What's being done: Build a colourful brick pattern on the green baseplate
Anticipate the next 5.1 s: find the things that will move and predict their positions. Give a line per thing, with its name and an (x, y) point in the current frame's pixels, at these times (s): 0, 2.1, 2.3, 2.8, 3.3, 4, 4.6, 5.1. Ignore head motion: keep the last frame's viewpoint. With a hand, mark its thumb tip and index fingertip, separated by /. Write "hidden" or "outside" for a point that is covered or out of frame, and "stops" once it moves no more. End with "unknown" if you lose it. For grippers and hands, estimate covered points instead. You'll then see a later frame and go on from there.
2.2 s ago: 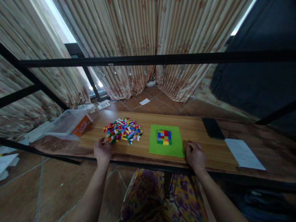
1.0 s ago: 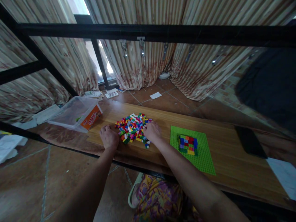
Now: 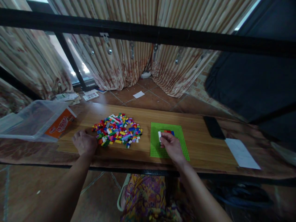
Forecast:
long white brick: (160, 136) (167, 134) stops
right hand: (160, 137)/(160, 135) (171, 135)/(167, 135) (170, 135)/(166, 135) (169, 135)/(166, 135) (172, 130)/(171, 130) (165, 131)/(164, 131) (174, 126)/(170, 128) (139, 144)/(135, 142)

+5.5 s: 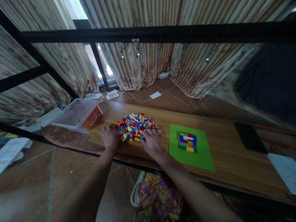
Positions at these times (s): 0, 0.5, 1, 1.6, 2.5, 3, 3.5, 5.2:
long light blue brick: (144, 135) (143, 133) (166, 139) (203, 146) (186, 137) stops
right hand: (142, 139)/(140, 136) (145, 135)/(142, 133) (169, 139)/(166, 137) (202, 145)/(198, 143) (187, 137)/(184, 137) (187, 138)/(184, 138) (199, 136)/(197, 133) (199, 123)/(195, 124)

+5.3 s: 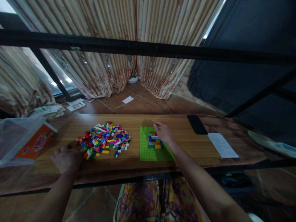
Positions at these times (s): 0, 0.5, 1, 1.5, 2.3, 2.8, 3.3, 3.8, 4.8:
dark blue brick: (119, 136) (119, 136) (119, 136) (119, 137) (122, 141) (164, 150) (167, 143) (164, 141) (161, 141)
right hand: (155, 124)/(153, 124) (147, 125)/(146, 127) (145, 126)/(143, 126) (120, 139)/(119, 136) (120, 141)/(118, 141) (162, 149)/(160, 146) (165, 143)/(166, 143) (163, 143)/(164, 141) (161, 141)/(161, 142)

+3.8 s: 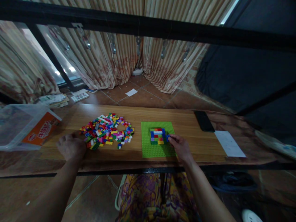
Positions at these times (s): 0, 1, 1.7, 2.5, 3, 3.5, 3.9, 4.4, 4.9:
dark blue brick: (167, 136) (164, 136) (167, 136) (132, 145) stops
right hand: (167, 137)/(167, 136) (165, 135)/(164, 136) (164, 137)/(167, 137) (108, 150)/(106, 148) (93, 149)/(93, 149) (95, 148)/(94, 147) (104, 135)/(102, 136) (98, 127)/(97, 129) (98, 126)/(97, 128)

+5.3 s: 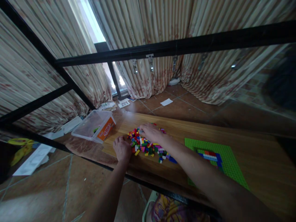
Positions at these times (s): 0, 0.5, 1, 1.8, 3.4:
small pale grey-blue brick: (141, 131) (220, 177) (221, 163) (214, 161) (213, 161)
right hand: (142, 133)/(141, 132) (221, 181)/(219, 173) (222, 165)/(223, 162) (220, 164)/(223, 161) (233, 160)/(229, 166)

